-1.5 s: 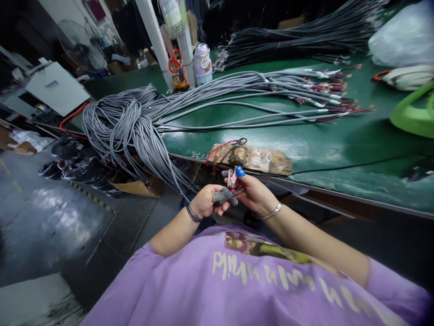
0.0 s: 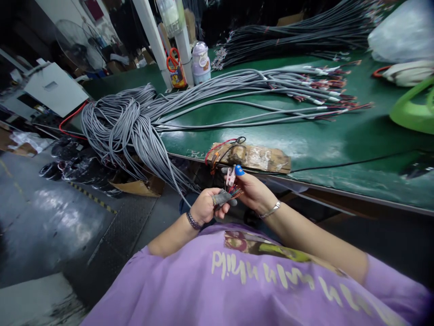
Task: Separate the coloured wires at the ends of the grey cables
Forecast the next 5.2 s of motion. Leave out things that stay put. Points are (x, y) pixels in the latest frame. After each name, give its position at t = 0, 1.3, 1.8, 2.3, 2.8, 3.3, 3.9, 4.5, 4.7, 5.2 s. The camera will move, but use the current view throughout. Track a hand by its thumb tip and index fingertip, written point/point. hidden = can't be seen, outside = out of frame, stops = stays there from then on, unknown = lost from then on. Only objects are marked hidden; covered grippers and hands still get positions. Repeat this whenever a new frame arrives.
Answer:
right hand: (235, 166)/(230, 177) (234, 170)/(231, 174) (236, 166)/(229, 174) (236, 166)/(228, 178) (235, 166)/(229, 176) (237, 165)/(228, 176) (229, 196)/(230, 196) (224, 196)/(230, 198) (227, 195)/(230, 197) (237, 164)/(228, 178)

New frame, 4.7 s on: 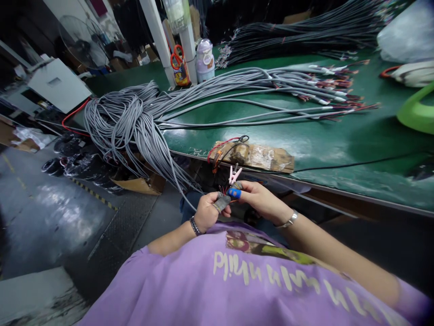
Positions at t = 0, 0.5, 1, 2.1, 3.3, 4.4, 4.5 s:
left hand: (230, 197)/(228, 207) (236, 191)/(237, 199) (235, 192)/(235, 199) (233, 201)/(228, 207) (231, 197)/(228, 205) (234, 202)/(230, 209) (232, 198)/(228, 208)
right hand: (230, 193)/(233, 195) (241, 162)/(231, 176) (242, 162)/(231, 174) (224, 197)/(232, 196) (234, 187)/(236, 188) (226, 196)/(231, 197) (226, 194)/(231, 195)

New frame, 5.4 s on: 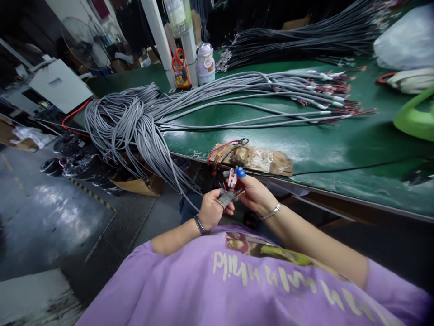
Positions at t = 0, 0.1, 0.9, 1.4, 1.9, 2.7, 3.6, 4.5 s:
left hand: (234, 192)/(232, 201) (233, 192)/(231, 202) (240, 211)/(232, 213) (241, 212)/(233, 216) (234, 202)/(231, 210) (228, 197)/(228, 204) (235, 192)/(236, 199) (237, 195)/(236, 203)
right hand: (237, 167)/(231, 179) (237, 166)/(230, 179) (233, 197)/(235, 201) (225, 199)/(232, 202) (231, 198)/(232, 198) (240, 180)/(238, 189) (238, 168)/(232, 179) (239, 167)/(233, 179)

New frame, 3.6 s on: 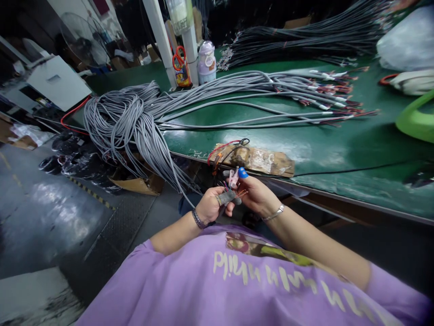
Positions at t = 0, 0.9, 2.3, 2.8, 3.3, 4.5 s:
left hand: (236, 193)/(236, 200) (237, 196)/(236, 204) (234, 199)/(234, 207) (231, 195)/(232, 200) (230, 196)/(229, 202) (235, 204)/(232, 210)
right hand: (239, 169)/(233, 180) (239, 168)/(233, 179) (240, 165)/(231, 174) (241, 170)/(233, 180) (241, 167)/(231, 178) (226, 199)/(231, 202)

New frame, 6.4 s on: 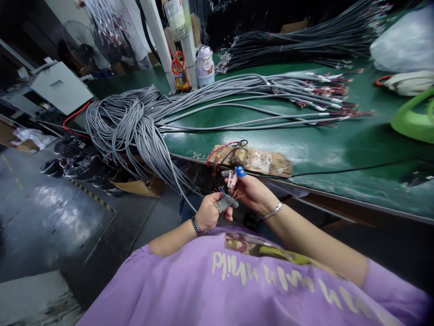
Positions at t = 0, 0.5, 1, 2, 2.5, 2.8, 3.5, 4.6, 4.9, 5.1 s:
left hand: (233, 198)/(235, 205) (235, 197)/(235, 204) (229, 199)/(231, 204) (233, 192)/(233, 198) (231, 192)/(230, 199) (229, 198)/(229, 204) (227, 191)/(226, 194) (228, 194)/(226, 200) (229, 202)/(223, 207) (230, 204)/(225, 208)
right hand: (235, 167)/(229, 176) (235, 165)/(228, 176) (235, 170)/(229, 178) (237, 169)/(230, 178) (238, 167)/(231, 179) (239, 166)/(230, 177) (235, 168)/(228, 175) (239, 169)/(229, 179) (228, 197)/(226, 196) (223, 199)/(228, 198)

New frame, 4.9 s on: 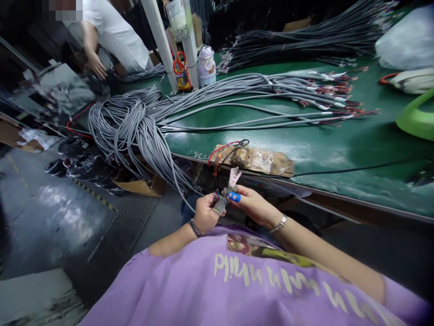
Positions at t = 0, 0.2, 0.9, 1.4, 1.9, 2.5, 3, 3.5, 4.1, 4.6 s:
left hand: (230, 201)/(224, 206) (231, 204)/(225, 208) (224, 195)/(225, 200) (230, 191)/(229, 197) (230, 193)/(230, 199) (224, 189)/(225, 194) (226, 191)/(227, 196) (228, 199)/(227, 202) (232, 201)/(230, 206) (232, 194)/(232, 201)
right hand: (229, 196)/(227, 195) (224, 199)/(229, 198) (240, 175)/(234, 184) (239, 167)/(230, 182) (241, 164)/(230, 177) (233, 171)/(232, 179) (237, 172)/(233, 176) (246, 172)/(242, 181) (258, 176)/(259, 194) (237, 171)/(234, 184)

